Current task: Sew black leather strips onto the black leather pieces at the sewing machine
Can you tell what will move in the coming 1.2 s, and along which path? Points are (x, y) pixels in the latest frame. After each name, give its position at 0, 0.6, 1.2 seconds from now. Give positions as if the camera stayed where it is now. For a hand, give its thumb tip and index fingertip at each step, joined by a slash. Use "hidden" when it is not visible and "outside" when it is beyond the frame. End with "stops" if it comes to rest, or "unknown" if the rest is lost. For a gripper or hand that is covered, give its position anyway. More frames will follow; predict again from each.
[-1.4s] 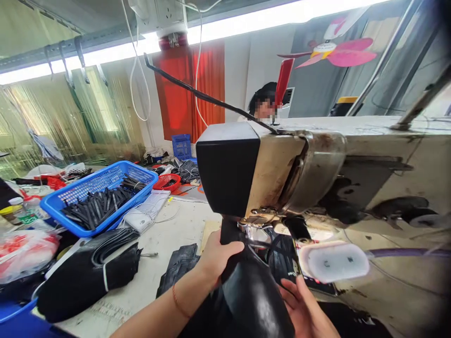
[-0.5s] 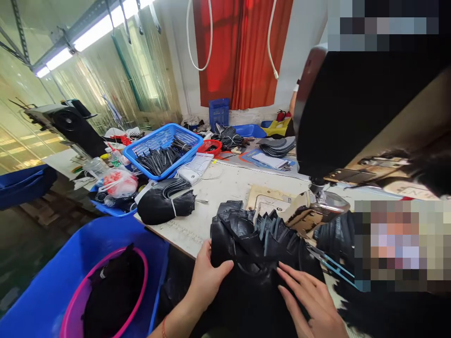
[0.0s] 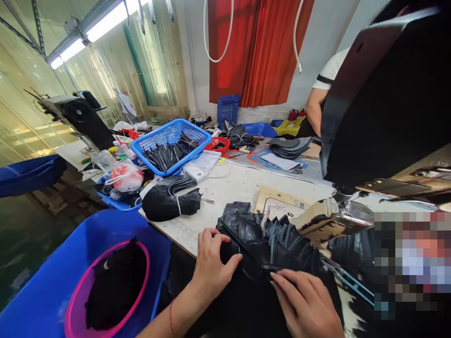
curved black leather piece: (250, 286) (251, 279) (254, 268)
left hand: (236, 257)/(231, 244) (251, 257)/(250, 253) (246, 238)/(238, 230)
right hand: (277, 284)/(270, 272) (267, 267)/(261, 262) (270, 252)/(267, 256)

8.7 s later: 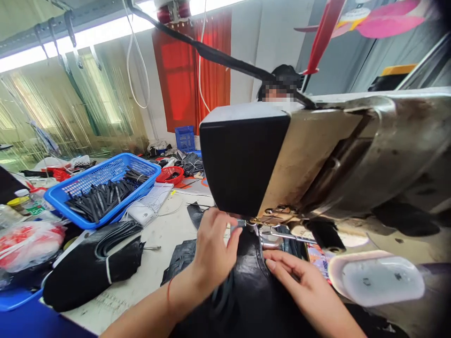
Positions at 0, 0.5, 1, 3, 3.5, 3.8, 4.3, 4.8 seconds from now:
curved black leather piece: (250, 282) (265, 322) (257, 306) (251, 279) stops
left hand: (239, 232)/(241, 231) (248, 260)/(253, 256) (241, 249)/(226, 240) unknown
right hand: (265, 260)/(256, 259) (261, 265)/(258, 275) (266, 265)/(257, 270) (273, 250)/(280, 241) (262, 237)/(269, 232) unknown

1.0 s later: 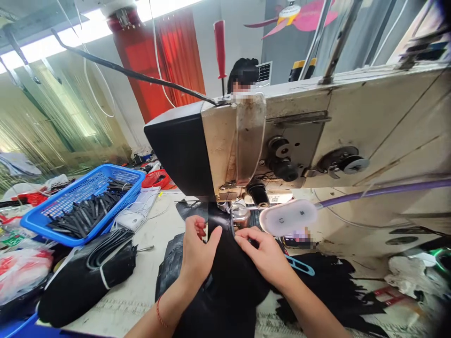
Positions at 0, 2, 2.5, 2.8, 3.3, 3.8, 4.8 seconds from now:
curved black leather piece: (233, 268) (230, 251) stops
large bundle of black strips: (326, 291) (326, 291) (326, 291) (326, 291) (326, 291) (378, 279) outside
small bundle of black strips: hidden hidden hidden hidden hidden (333, 301) (298, 219)
right hand: (237, 235)/(233, 241) (252, 225)/(257, 216) (244, 217)/(249, 211) unknown

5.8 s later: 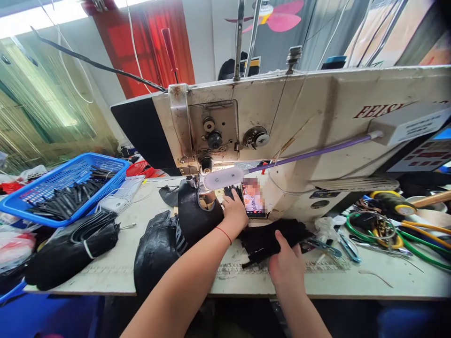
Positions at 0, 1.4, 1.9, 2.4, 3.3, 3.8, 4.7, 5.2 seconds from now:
curved black leather piece: (197, 216) (200, 219) (200, 220) (198, 220) (198, 229) stops
small bundle of black strips: (234, 194) (217, 189) stops
single black leather strip: hidden hidden hidden (238, 208) (212, 191) (211, 190) (215, 197) (219, 196)
left hand: (241, 215)/(231, 189) (193, 205)/(190, 200) (193, 208)/(190, 200) (189, 208)/(187, 201) (194, 201)/(197, 199) stops
right hand: (277, 228)/(285, 224) (230, 205)/(235, 204) (230, 204)/(234, 205) (232, 200)/(239, 205) (197, 197)/(207, 202) (196, 195)/(205, 201) (198, 197)/(205, 203) (204, 196)/(211, 201)

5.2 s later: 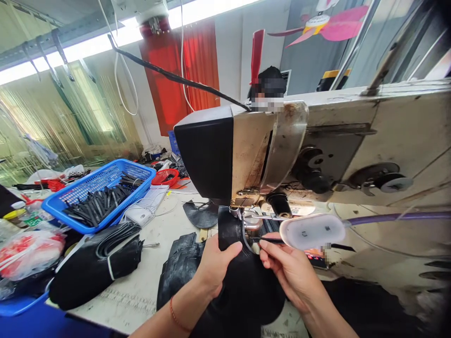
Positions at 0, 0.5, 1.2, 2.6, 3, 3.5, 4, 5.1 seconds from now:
single black leather strip: (278, 241) (276, 242) (263, 229) (251, 237) (251, 236) (255, 237) (254, 237) (256, 234)
right hand: (259, 239)/(262, 242) (256, 240)/(259, 245) (247, 236)/(255, 246) (259, 226)/(261, 239) (260, 226)/(262, 240) (262, 231)/(264, 244) (261, 230)/(263, 244) (247, 234)/(252, 253)

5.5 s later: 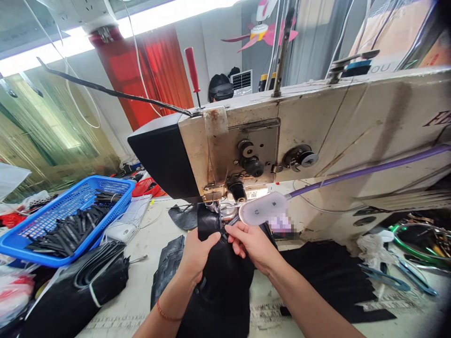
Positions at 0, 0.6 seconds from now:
right hand: (224, 224)/(231, 240) (250, 225)/(252, 230)

